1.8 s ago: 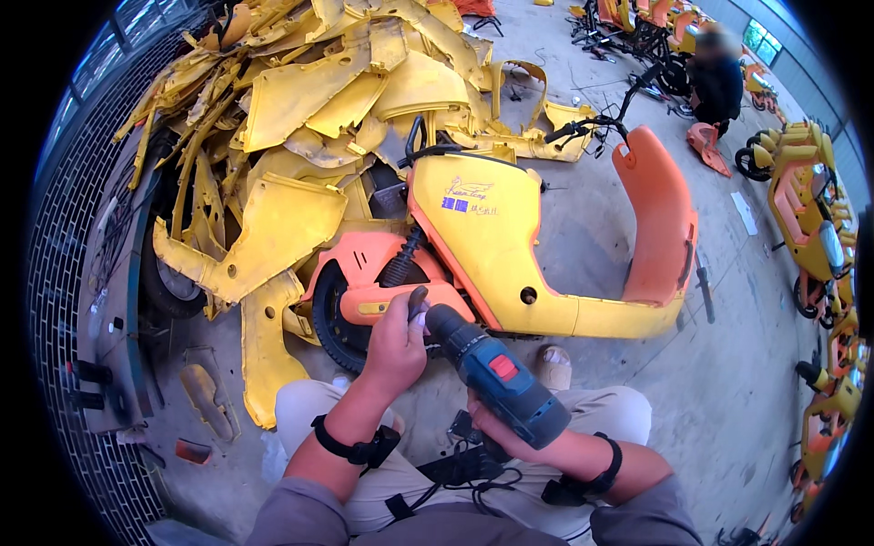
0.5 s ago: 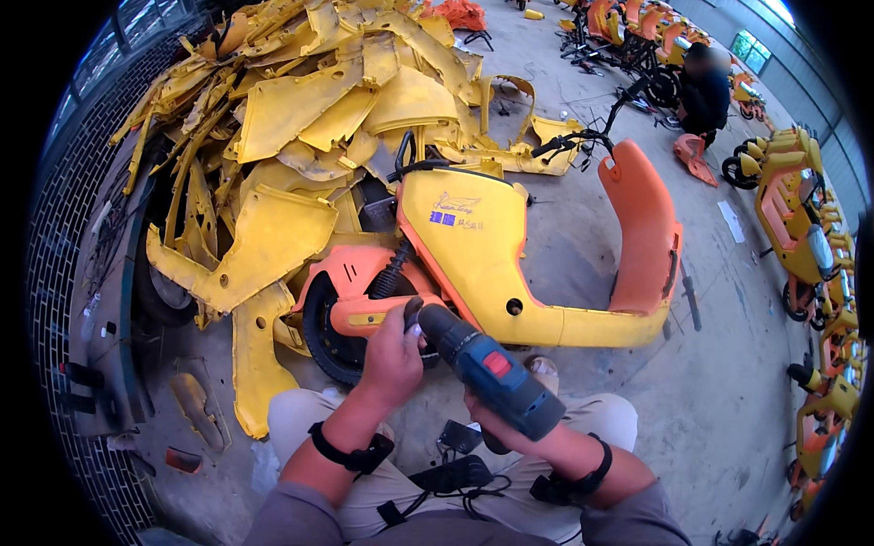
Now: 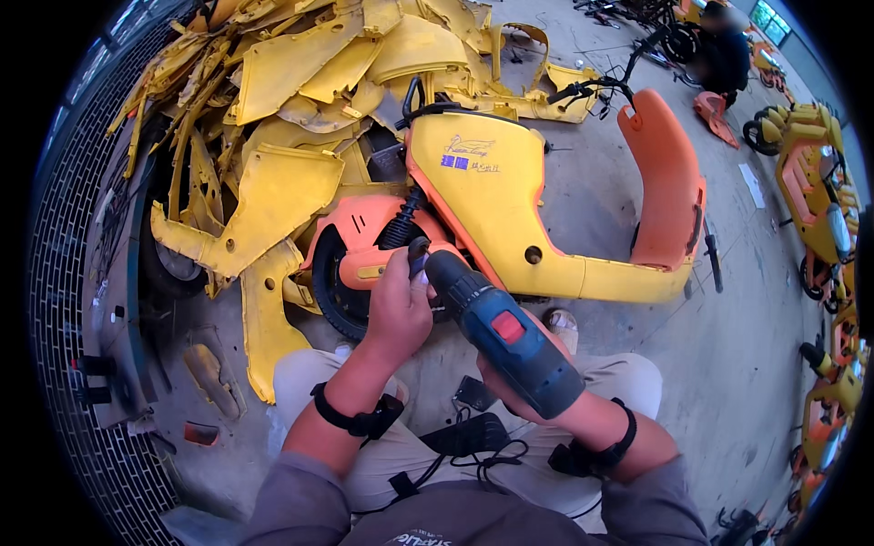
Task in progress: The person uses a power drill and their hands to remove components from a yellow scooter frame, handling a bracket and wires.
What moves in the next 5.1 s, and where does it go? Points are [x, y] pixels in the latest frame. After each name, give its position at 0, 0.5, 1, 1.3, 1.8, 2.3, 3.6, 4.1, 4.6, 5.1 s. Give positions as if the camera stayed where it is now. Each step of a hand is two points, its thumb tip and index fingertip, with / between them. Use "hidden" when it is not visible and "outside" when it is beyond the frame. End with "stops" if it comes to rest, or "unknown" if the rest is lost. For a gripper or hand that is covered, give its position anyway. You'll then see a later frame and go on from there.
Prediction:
blue cordless power drill: [505, 334] [509, 339] [508, 348] [501, 359] [498, 378] [502, 366] [525, 360] [536, 359] [528, 367] [530, 369]
dark metal bracket with ring ends: [417, 259] [407, 265] [406, 267] [405, 270] [401, 282] [408, 271] [410, 303] [403, 294] stops
left hand: [415, 280]/[423, 257] [411, 273]/[413, 255] [411, 276]/[414, 256] [418, 277]/[417, 265] [431, 280]/[425, 272] [429, 290]/[428, 275] [408, 282]/[436, 276] [415, 280]/[434, 276] [435, 309]/[429, 275] [433, 311]/[434, 275]
right hand: [480, 375]/[480, 319] [486, 380]/[481, 343] [478, 388]/[480, 331] [483, 394]/[479, 337] [487, 393]/[474, 355] [487, 399]/[478, 332] [498, 380]/[496, 351] [505, 382]/[496, 330] [497, 383]/[494, 342] [496, 382]/[498, 355]

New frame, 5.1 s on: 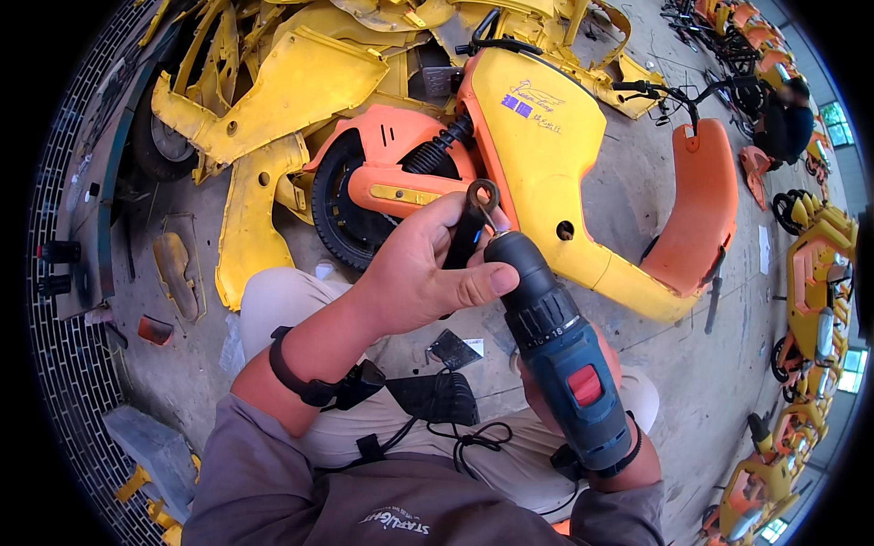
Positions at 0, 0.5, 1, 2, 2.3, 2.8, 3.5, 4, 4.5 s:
blue cordless power drill: [567, 363] [586, 341] [580, 324] [579, 322] [580, 321] [571, 325] [620, 280] stops
dark metal bracket with ring ends: [464, 240] [468, 277] [466, 294] [462, 279] [464, 275] [463, 280] [476, 271] [473, 262] [454, 242]
left hand: [519, 278]/[502, 226] [464, 213]/[503, 276] [486, 278]/[503, 287] [492, 267]/[500, 271] [491, 267]/[501, 271] [493, 270]/[503, 272] [488, 275]/[519, 254] [486, 266]/[513, 249] [478, 216]/[486, 227]
right hand: [523, 367]/[537, 338] [527, 352]/[533, 315] [532, 346]/[543, 301] [523, 341]/[538, 302] [538, 331]/[533, 308] [525, 340]/[535, 302] [598, 284]/[595, 260] [610, 294]/[588, 253] [613, 311]/[579, 254]

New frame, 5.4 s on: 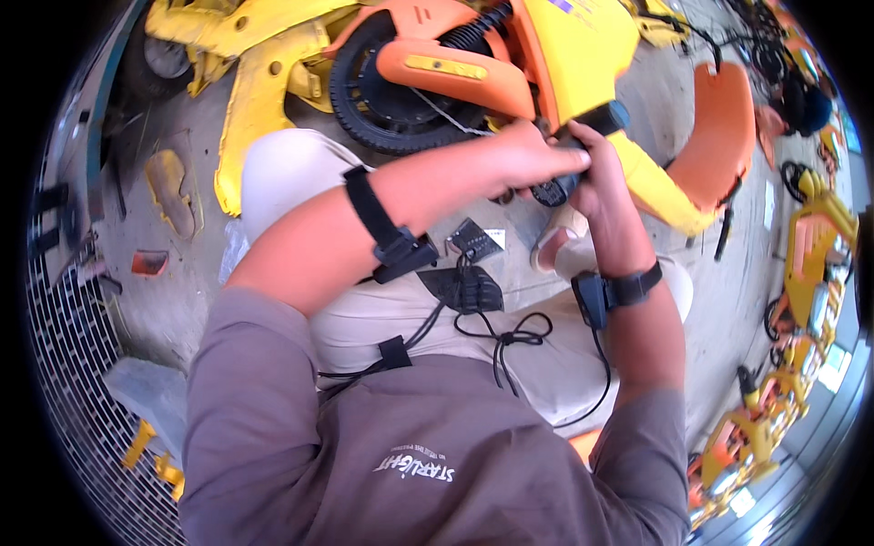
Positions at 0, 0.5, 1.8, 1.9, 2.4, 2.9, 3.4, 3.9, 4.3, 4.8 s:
blue cordless power drill: [584, 139] [535, 88] [491, 81] [489, 82] [521, 78] [584, 97] [727, 131] [729, 180] [675, 179] [646, 177]
dark metal bracket with ring ends: [511, 191] hidden hidden hidden hidden hidden [528, 115] [531, 117] [543, 161] [541, 219]
left hand: [588, 165]/[565, 162] [573, 103]/[556, 111] [529, 91]/[504, 107] [522, 91]/[501, 108] [549, 110]/[518, 103] [553, 179]/[533, 120] [544, 72]/[550, 84] [538, 81]/[550, 86] [557, 140]/[562, 134] [557, 203]/[556, 196]
right hand: [570, 123]/[554, 131] [605, 101]/[611, 84] unknown

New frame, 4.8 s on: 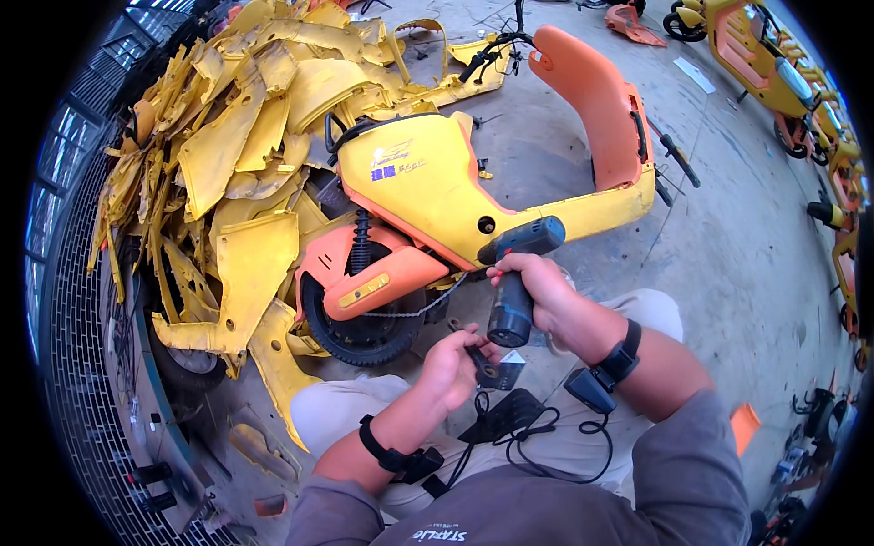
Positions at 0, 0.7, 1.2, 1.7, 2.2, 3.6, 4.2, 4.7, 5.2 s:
blue cordless power drill: [519, 254] [589, 196] [566, 190] [534, 196] [541, 202] [528, 216] [526, 217] [516, 224] [512, 226]
dark metal bracket with ring ends: [475, 355] [454, 333] [449, 330] [443, 336] [411, 319] [371, 308] stops
left hand: [474, 337]/[478, 327] [458, 318]/[450, 306] [452, 317]/[446, 305] [447, 323]/[445, 312] [398, 295]/[420, 289] [359, 289]/[376, 278] [364, 289]/[381, 279] unknown
right hand: [502, 264]/[499, 267] [564, 193]/[565, 193] [538, 182]/[543, 186] [506, 186]/[504, 193] [510, 196]/[510, 202] [502, 217]/[502, 221] [499, 217]/[500, 222] [491, 226]/[493, 231] [486, 231]/[488, 235]

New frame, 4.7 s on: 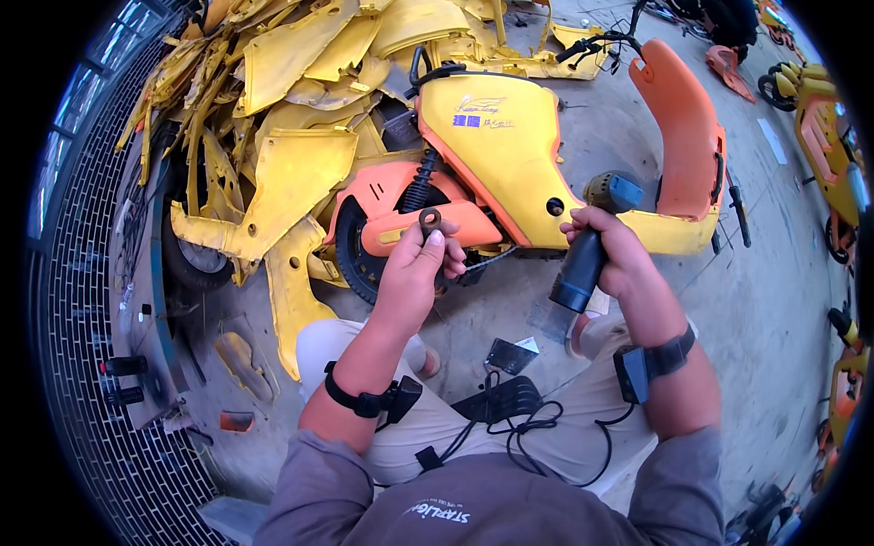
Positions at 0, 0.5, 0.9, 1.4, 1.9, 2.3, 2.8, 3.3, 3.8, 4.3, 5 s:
blue cordless power drill: [599, 218] [597, 219] [597, 217] [594, 221] [599, 218] [600, 220] [594, 224] [586, 227] [575, 232] [574, 233] [585, 232]
dark metal bracket with ring ends: [436, 249] [439, 248] [441, 248] [469, 265] [470, 274] [449, 249] [436, 266] [435, 272] [432, 271] [437, 270] [446, 272]
right hand: [577, 211]/[574, 217] [572, 214]/[569, 218] [573, 210]/[569, 214] [570, 216]/[565, 220] [573, 210]/[568, 213] [575, 213]/[573, 219] [569, 218]/[568, 221] [561, 229]/[559, 231] [549, 242]/[549, 243] [545, 248]/[546, 245] [559, 238]/[557, 239]

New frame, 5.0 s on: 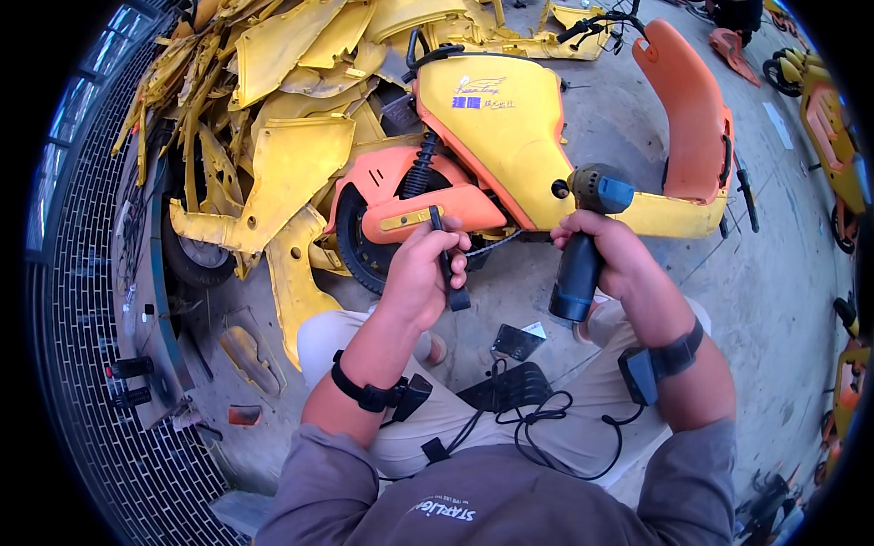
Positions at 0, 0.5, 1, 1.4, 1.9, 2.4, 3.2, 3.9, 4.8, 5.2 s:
blue cordless power drill: [593, 214] [589, 216] [582, 217] [574, 220] [572, 222] [556, 229] [539, 235] [517, 245] [451, 250] [442, 238]
dark metal bracket with ring ends: [448, 259] [449, 259] [451, 261] [453, 261] [455, 262] [456, 263] [455, 264] [467, 269] [455, 285] [450, 291]
left hand: [451, 237]/[455, 224] [453, 238]/[456, 227] [456, 241]/[463, 227] [456, 240]/[464, 228] [461, 241]/[467, 230] [461, 242]/[467, 230] [462, 242]/[468, 230] [474, 247]/[475, 239] [428, 233]/[457, 228] [412, 236]/[443, 231]
right hand: [566, 221]/[563, 223] [561, 223]/[558, 224] [558, 226]/[557, 231] [547, 241]/[550, 234] [547, 247]/[551, 234] [536, 256]/[542, 247] [527, 269]/[533, 251] [523, 276]/[535, 256] [489, 261]/[492, 250] [473, 250]/[477, 238]

